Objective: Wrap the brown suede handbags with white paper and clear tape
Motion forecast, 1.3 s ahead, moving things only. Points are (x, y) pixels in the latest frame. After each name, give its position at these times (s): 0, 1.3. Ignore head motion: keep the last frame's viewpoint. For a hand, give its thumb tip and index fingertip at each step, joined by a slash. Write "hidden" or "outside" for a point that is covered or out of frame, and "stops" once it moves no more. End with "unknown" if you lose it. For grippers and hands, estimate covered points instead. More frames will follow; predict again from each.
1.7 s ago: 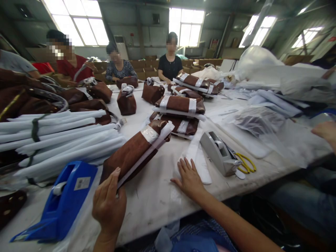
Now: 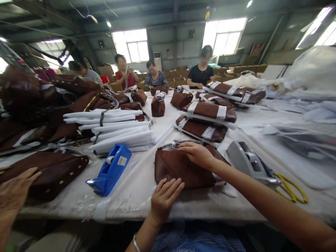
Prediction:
left hand: (176, 191)/(184, 184) (172, 202)/(182, 195)
right hand: (185, 152)/(177, 152) (165, 147)/(163, 148)

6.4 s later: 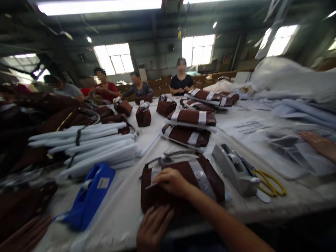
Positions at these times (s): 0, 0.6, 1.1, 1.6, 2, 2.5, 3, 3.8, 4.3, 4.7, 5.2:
white paper strip: (156, 175) (160, 180) (161, 179) (164, 181) stops
right hand: (158, 183)/(152, 185) (168, 189)/(159, 191) (168, 198)/(160, 199) (176, 225)/(166, 222) (167, 245)/(157, 239) (176, 247)/(169, 246) (177, 246)/(170, 244) (176, 239)/(170, 238) (175, 217)/(175, 216) (173, 208)/(174, 208) (176, 208)/(172, 207)

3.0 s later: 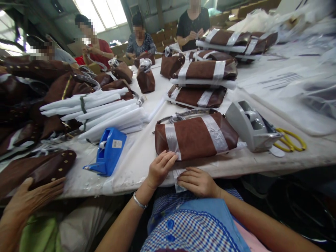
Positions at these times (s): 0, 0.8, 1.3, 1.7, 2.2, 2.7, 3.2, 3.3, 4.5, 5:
brown suede handbag with white bands: (193, 137) (193, 136) (188, 136) (187, 140) (190, 138) stops
right hand: (185, 185)/(178, 184) (183, 181)/(178, 180) (183, 166)/(182, 166) (181, 161)/(181, 161) (184, 160)/(180, 160) (177, 155)/(178, 155) (179, 155)/(179, 155) (183, 163)/(179, 162) (183, 164)/(179, 164) (179, 159)/(178, 157)

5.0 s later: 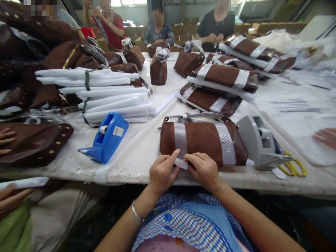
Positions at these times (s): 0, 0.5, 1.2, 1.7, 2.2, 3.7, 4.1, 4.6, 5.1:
brown suede handbag with white bands: (202, 143) (200, 143) (198, 143) (191, 143) (190, 143) (201, 145) (202, 147) (199, 141) (196, 142)
white paper strip: (181, 140) (180, 136) (179, 141) (176, 140) (175, 139) (183, 135) (184, 141) (181, 140) (195, 93)
piece of clear tape: hidden hidden hidden (276, 146) (304, 160) (178, 146) (177, 144) (181, 149) hidden
left hand: (177, 163)/(178, 149) (177, 158)/(176, 146) (178, 161)/(183, 153) (178, 161)/(187, 151) (176, 161)/(190, 154) (176, 158)/(170, 139) (176, 158)/(171, 140) (176, 159)/(179, 148) (183, 157)/(182, 141)
right hand: (186, 162)/(184, 159) (184, 155)/(184, 143) (211, 149)/(214, 136) (281, 144)/(272, 147) (319, 165)/(310, 162) (180, 151)/(184, 149) (179, 146)/(182, 137) (196, 147)/(192, 141) (216, 166)/(206, 168)

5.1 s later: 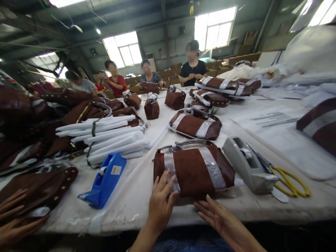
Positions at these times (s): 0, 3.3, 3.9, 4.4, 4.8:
brown suede handbag with white bands: (192, 170) (198, 128) stops
brown suede handbag: (152, 109) (148, 125) (172, 179) (170, 175) (172, 173)
left hand: (175, 190)/(171, 173) (129, 74)/(130, 70) (144, 143)/(142, 142) (165, 197)/(170, 185) (165, 194)/(171, 191)
right hand: (206, 197)/(200, 200) (185, 154)/(178, 153) (217, 175)/(215, 170) (194, 181)/(182, 175) (194, 185)/(182, 184)

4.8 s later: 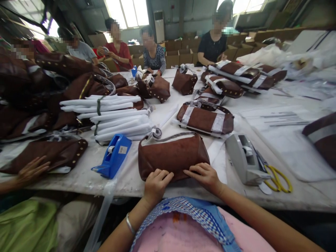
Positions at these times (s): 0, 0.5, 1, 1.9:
left hand: (168, 176)/(173, 174) (166, 174)/(173, 170) (165, 171)/(172, 169) (162, 159)/(160, 148)
right hand: (193, 172)/(184, 170) (196, 167)/(187, 168) (184, 157)/(184, 143) (179, 157)/(184, 140)

